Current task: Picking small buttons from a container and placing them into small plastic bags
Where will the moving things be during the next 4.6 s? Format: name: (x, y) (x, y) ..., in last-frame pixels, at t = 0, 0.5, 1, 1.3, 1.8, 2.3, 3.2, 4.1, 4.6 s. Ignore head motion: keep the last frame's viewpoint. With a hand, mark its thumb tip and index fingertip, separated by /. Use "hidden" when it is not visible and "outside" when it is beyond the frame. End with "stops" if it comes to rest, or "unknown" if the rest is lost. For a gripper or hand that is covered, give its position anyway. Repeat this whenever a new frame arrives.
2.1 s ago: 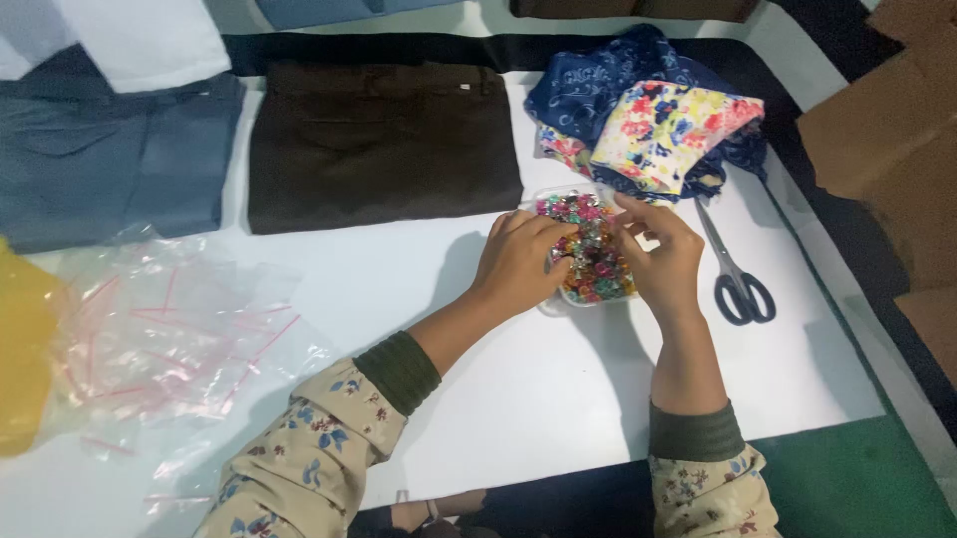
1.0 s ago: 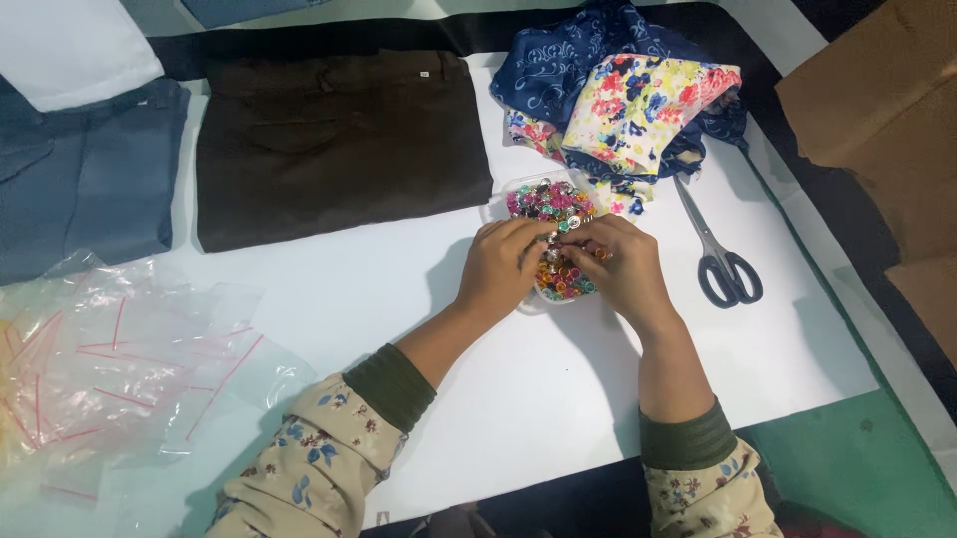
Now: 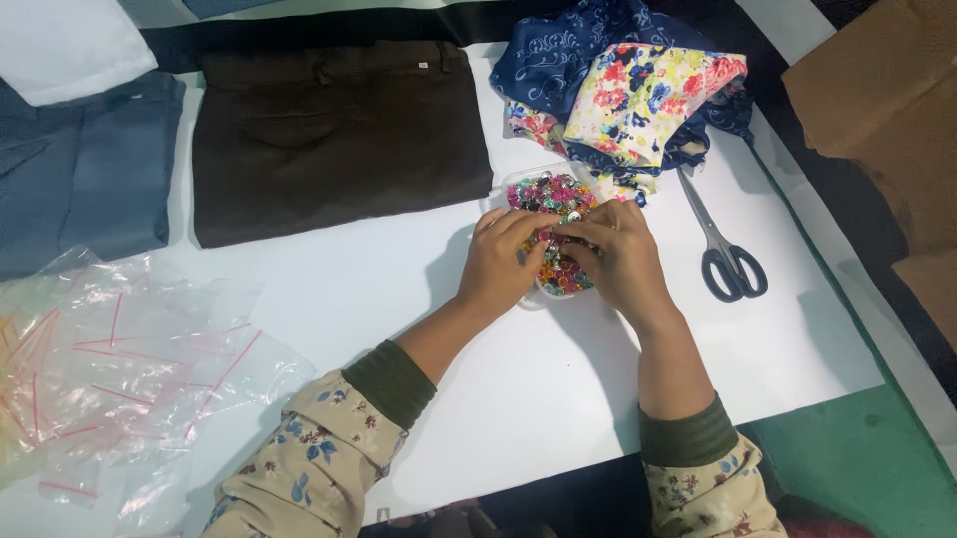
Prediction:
pink button: hidden (545, 232) (459, 251) (376, 265) (369, 256) stops
left hand: (541, 243)/(558, 218) (546, 240)/(560, 209) (465, 259)/(468, 220) (374, 274)/(369, 227) (365, 266)/(361, 222) (371, 268)/(366, 223) (369, 268)/(365, 224) (557, 272)/(564, 249) (575, 264)/(579, 245)
right hand: (569, 246)/(561, 227) (565, 242)/(561, 226) (497, 269)/(489, 260) (426, 288)/(419, 282) (395, 258)/(386, 248) (394, 262)/(385, 250) (396, 261)/(382, 249) (600, 251)/(601, 236) (586, 268)/(590, 253)

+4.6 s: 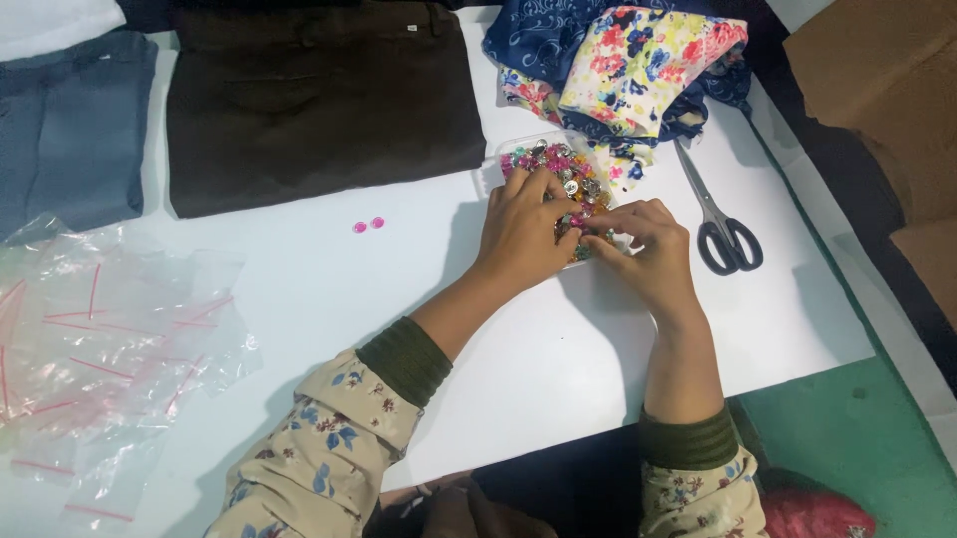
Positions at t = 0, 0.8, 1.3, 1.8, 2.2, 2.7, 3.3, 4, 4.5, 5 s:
pink button: hidden (576, 213) (398, 243) (358, 241) (363, 240) (366, 238) (361, 239) stops
pink button: hidden hidden (474, 285) (388, 237) (382, 237) stops
left hand: (571, 234)/(575, 214) (569, 221)/(568, 207) (396, 252)/(386, 247) (351, 253)/(346, 241) (352, 253)/(351, 240) (355, 250)/(348, 245) (364, 252)/(361, 237) (537, 256)/(537, 239) (559, 248)/(554, 235) (564, 244)/(554, 238)
right hand: (583, 237)/(587, 221) (582, 227)/(587, 214) (474, 289)/(465, 289) (385, 247)/(382, 236) (382, 245)/(374, 232) (383, 244)/(373, 230) (392, 250)/(378, 237) (596, 212)/(591, 204) (580, 232)/(587, 221) (577, 236)/(576, 219)

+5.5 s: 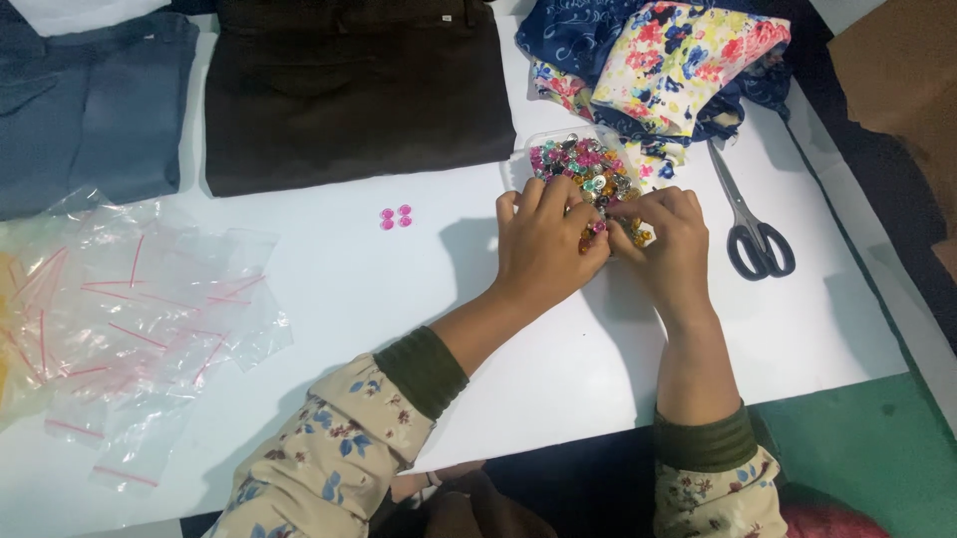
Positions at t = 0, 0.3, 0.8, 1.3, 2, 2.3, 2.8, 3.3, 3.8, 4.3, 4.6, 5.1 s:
pink button: (597, 227) (528, 230) (386, 252) (390, 241) stops
left hand: (599, 228)/(588, 224) (525, 238)/(517, 227) (381, 260)/(373, 256) (378, 249)/(370, 236) (378, 248)/(378, 239) (408, 268)/(410, 237) (537, 262)/(546, 231) (612, 207)/(608, 198) (606, 215)/(603, 199) (607, 213)/(603, 206) (616, 207)/(605, 201) (469, 225)/(459, 222)
right hand: (610, 222)/(612, 209) (606, 210)/(607, 203) (427, 261)/(421, 257) (408, 238)/(406, 236) (409, 240)/(407, 239) (423, 247)/(419, 246) (629, 201)/(626, 192) (623, 212)/(631, 195) (616, 215)/(624, 204) (617, 213)/(623, 204) (615, 212)/(625, 204) (563, 225)/(558, 222)

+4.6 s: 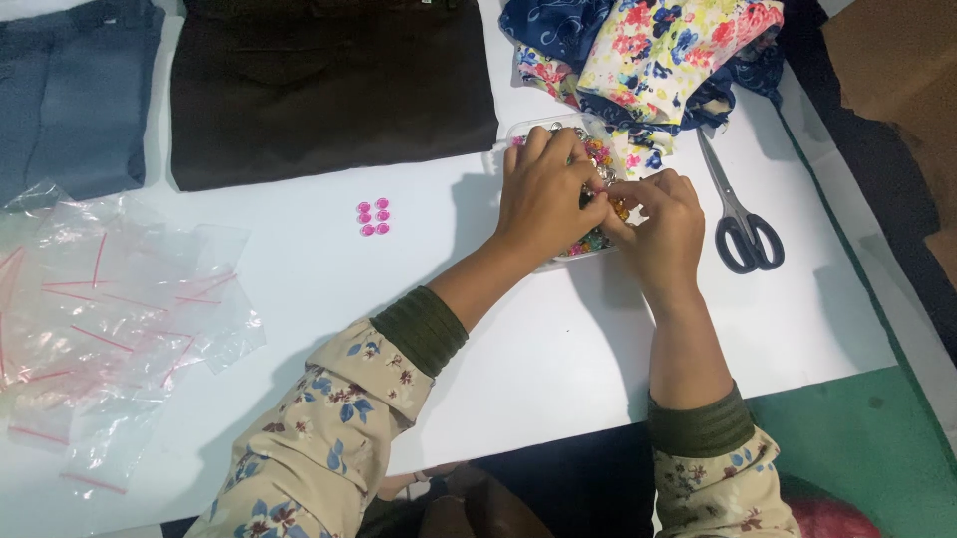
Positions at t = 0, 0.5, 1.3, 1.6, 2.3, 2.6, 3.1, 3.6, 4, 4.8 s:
pink button: hidden (449, 211) (369, 245) stops
small clear zip bag: hidden hidden hidden hidden hidden hidden hidden (98, 332) (118, 291) (311, 242)
left hand: (600, 198)/(590, 193) (445, 219)/(433, 216) (361, 254)/(360, 245) (358, 251)/(353, 248) (353, 248)/(349, 245) (301, 252)/(295, 236) (125, 382)/(106, 285) (90, 319)/(91, 311) (137, 275)/(120, 270) (294, 216)/(301, 215)
right hand: (600, 203)/(610, 196) (543, 219)/(537, 216) (389, 252)/(381, 242) (388, 249)/(380, 239) (389, 245)/(381, 235) (344, 266)/(334, 260) (211, 326)/(188, 306) (156, 321)/(127, 289) (163, 277)/(162, 277) (340, 219)/(341, 219)

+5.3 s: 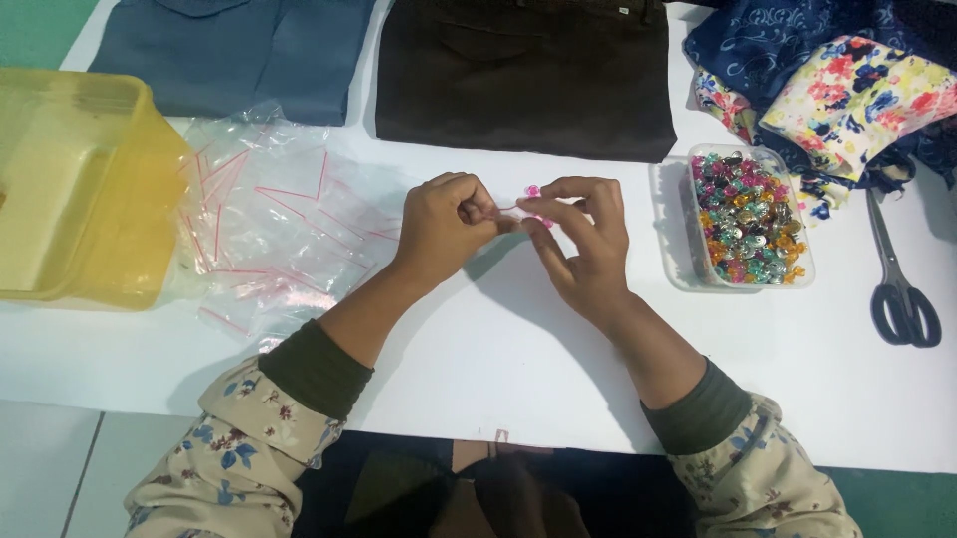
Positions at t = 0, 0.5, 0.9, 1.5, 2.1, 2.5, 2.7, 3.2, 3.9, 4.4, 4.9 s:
pink button: (531, 224) (531, 224) (531, 224) (531, 224) (534, 224) (534, 205) (532, 203) hidden hidden hidden hidden
pink button: (544, 223) (544, 223) (544, 223) (544, 223) (544, 223) (544, 223) (544, 223) (544, 223) (546, 220) (530, 207) hidden
left hand: (503, 216)/(490, 220) (503, 234)/(498, 235) (517, 265)/(515, 223) (519, 245)/(518, 199) (525, 242)/(517, 200) (524, 239)/(516, 196) (528, 236)/(518, 195) (531, 236)/(519, 194) (528, 236)/(518, 194) (537, 242)/(526, 196) (532, 242)/(523, 197)
right hand: (530, 215)/(522, 202) (514, 231)/(510, 230) (505, 241)/(514, 223) (543, 213)/(545, 194) (533, 231)/(530, 219) (537, 209)/(534, 195) (534, 206)/(535, 190) (552, 200)/(549, 191) (547, 223)/(549, 213) (532, 207)/(529, 201) (549, 218)/(548, 206)

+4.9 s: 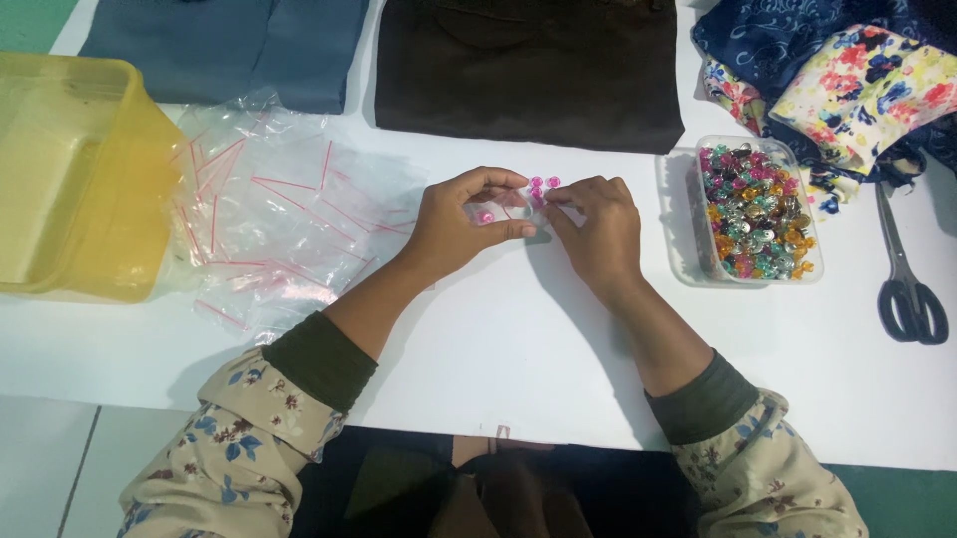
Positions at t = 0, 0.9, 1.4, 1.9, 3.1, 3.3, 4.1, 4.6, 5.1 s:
pink button: (547, 203) (525, 196) hidden hidden hidden hidden hidden hidden hidden
right hand: (551, 209)/(550, 197) (532, 203)/(530, 193) (542, 206)/(537, 191) (542, 215)/(536, 204) (553, 198)/(553, 189) (552, 199)/(554, 191) (545, 186)/(550, 180) (555, 180)/(553, 171) (557, 198)/(552, 185)

